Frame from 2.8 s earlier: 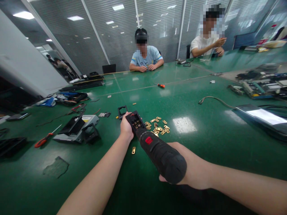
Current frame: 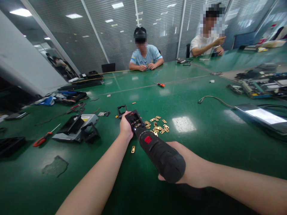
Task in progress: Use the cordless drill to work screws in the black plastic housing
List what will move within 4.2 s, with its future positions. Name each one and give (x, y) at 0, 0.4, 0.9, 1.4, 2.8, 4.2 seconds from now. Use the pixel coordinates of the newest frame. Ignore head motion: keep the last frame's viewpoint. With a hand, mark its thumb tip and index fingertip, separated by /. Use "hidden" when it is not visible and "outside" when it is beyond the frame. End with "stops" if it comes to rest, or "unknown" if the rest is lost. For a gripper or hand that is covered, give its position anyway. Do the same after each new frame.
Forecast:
right hand: (161, 183)/(161, 165) (162, 185)/(161, 165) (163, 184)/(162, 166) (162, 183)/(162, 165) (166, 203)/(161, 176) (166, 204)/(166, 178)

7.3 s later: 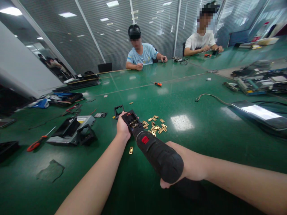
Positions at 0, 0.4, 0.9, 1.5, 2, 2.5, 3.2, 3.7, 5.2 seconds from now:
right hand: (166, 204)/(166, 181) (165, 204)/(164, 180) (167, 206)/(168, 176) (167, 204)/(168, 174) (167, 204)/(169, 177) (166, 205)/(169, 176) (167, 208)/(170, 176) (166, 206)/(167, 175) (167, 208)/(166, 175)

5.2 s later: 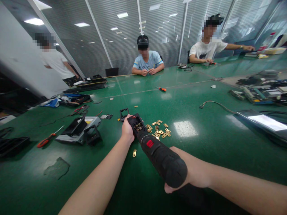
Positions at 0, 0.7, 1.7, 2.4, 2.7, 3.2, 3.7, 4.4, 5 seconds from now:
black cordless drill: (162, 160) (163, 159) (162, 159) (162, 159) (163, 158) (161, 159) (160, 157) (160, 155) (165, 152)
left hand: (130, 115)/(135, 115) (130, 115)/(135, 116) (130, 114)/(135, 115) (130, 114)/(135, 116) (131, 114)/(136, 116) (130, 116)/(137, 117) (137, 133)/(137, 116) (144, 128)/(134, 117) (145, 129)/(132, 115)
right hand: (171, 211)/(169, 179) (171, 210)/(170, 178) (170, 208)/(169, 179) (169, 206)/(168, 178) (169, 206)/(169, 178) (170, 207)/(171, 177) (170, 208)/(167, 180) (170, 207)/(168, 179) (169, 177)/(164, 164)

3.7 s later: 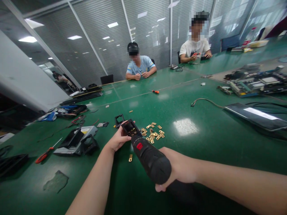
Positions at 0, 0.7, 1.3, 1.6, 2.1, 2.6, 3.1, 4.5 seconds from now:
black cordless drill: (150, 160) (150, 159) (155, 155) (158, 156) (164, 156) (174, 155) (181, 127) (172, 138)
left hand: (132, 139)/(132, 122) (139, 133)/(129, 122) (139, 133)/(127, 121) (140, 134)/(131, 122) (140, 135)/(131, 123) (137, 131)/(127, 122) (137, 131)/(127, 119) unknown
right hand: (158, 208)/(158, 182) (158, 207)/(160, 181) (160, 179)/(154, 167) (155, 183)/(154, 170) (155, 172)/(153, 166) (161, 175)/(156, 164) (167, 137)/(164, 132) (169, 159)/(157, 144)

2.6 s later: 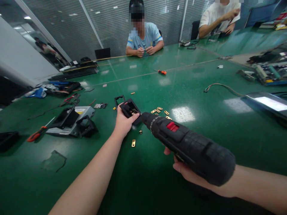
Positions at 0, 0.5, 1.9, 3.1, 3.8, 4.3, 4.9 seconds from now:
black cordless drill: (188, 145) (202, 114) (188, 126) hidden (196, 139) (193, 140) (194, 122)
black plastic housing with brass terminals: (130, 110) (132, 109) hidden (131, 110) (133, 113) (135, 113) (136, 114)
right hand: (172, 166)/(165, 153) (181, 125)/(178, 118) (183, 150)/(167, 131) unknown

